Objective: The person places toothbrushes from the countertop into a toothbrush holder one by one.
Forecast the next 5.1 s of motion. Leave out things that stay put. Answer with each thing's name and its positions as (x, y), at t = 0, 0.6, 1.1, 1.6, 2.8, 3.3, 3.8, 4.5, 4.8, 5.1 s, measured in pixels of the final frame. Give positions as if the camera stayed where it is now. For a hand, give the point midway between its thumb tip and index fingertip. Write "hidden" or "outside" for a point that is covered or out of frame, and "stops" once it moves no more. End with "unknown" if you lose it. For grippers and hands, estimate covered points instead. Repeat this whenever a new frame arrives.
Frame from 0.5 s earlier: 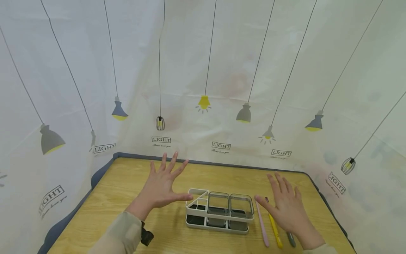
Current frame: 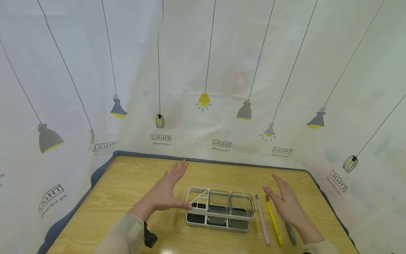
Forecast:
pink toothbrush: (262, 219) (262, 219) (262, 219) (262, 219) (261, 218) (262, 217) (263, 217) (264, 211) (264, 209) (264, 207)
left hand: (192, 181) (195, 187) (197, 190) (199, 191) (199, 193) stops
right hand: (266, 176) (262, 182) (259, 191) (257, 195) (257, 201) unknown

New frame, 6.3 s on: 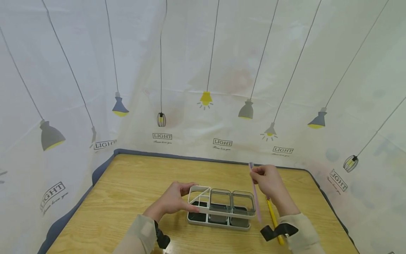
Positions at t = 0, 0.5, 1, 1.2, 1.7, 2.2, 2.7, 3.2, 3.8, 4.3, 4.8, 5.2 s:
pink toothbrush: (256, 193) (247, 186) (239, 181) (234, 179) (224, 175) (216, 176) (210, 179) (206, 189) (203, 197) stops
right hand: (248, 171) (242, 165) (236, 160) (233, 158) (225, 157) (220, 159) (214, 165) (208, 176) (204, 184) (203, 185) (209, 183) (239, 174)

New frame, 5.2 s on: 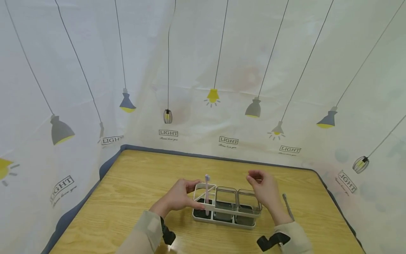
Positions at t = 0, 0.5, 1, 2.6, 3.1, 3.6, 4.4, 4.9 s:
yellow toothbrush: (279, 216) (279, 216) (279, 216) hidden (283, 215) (287, 211) (290, 200) (288, 190)
right hand: (246, 172) (271, 181) (275, 196) unknown

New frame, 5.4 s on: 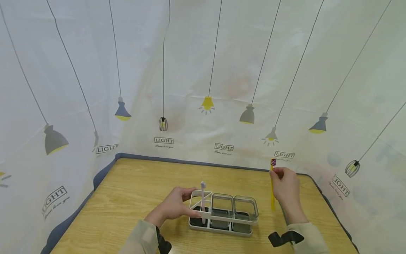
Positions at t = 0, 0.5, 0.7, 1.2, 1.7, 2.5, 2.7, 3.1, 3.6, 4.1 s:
yellow toothbrush: (272, 185) (264, 177) (259, 175) (249, 173) (238, 173) (224, 177) (220, 180) (216, 184) (212, 193) (211, 201)
right hand: (269, 168) (262, 162) (257, 160) (249, 160) (238, 162) (226, 166) (223, 168) (218, 173) (214, 182) (212, 191)

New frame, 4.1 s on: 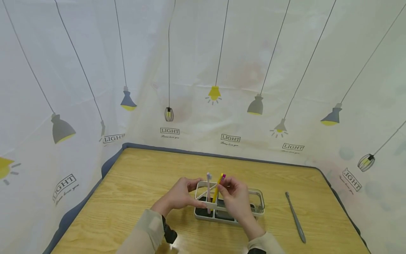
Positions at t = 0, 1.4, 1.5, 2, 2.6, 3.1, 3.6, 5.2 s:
gray toothbrush: (295, 217) (295, 217) (295, 217) (295, 217) (295, 217) (295, 217) (298, 218) (301, 209)
right hand: (218, 183) (216, 187) (219, 186) (240, 179) (270, 172) (284, 187) (289, 198) (290, 189)

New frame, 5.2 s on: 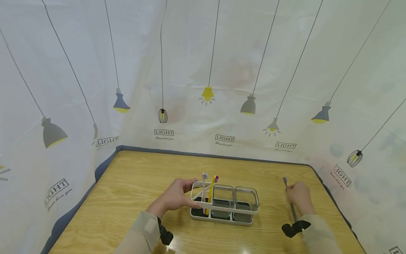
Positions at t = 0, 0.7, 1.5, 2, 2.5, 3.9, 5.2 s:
gray toothbrush: (292, 205) (289, 188) (277, 172) (267, 164) (258, 161) (218, 171) (209, 189)
right hand: (283, 187) (282, 171) (273, 156) (265, 150) (258, 149) (223, 160) (211, 179)

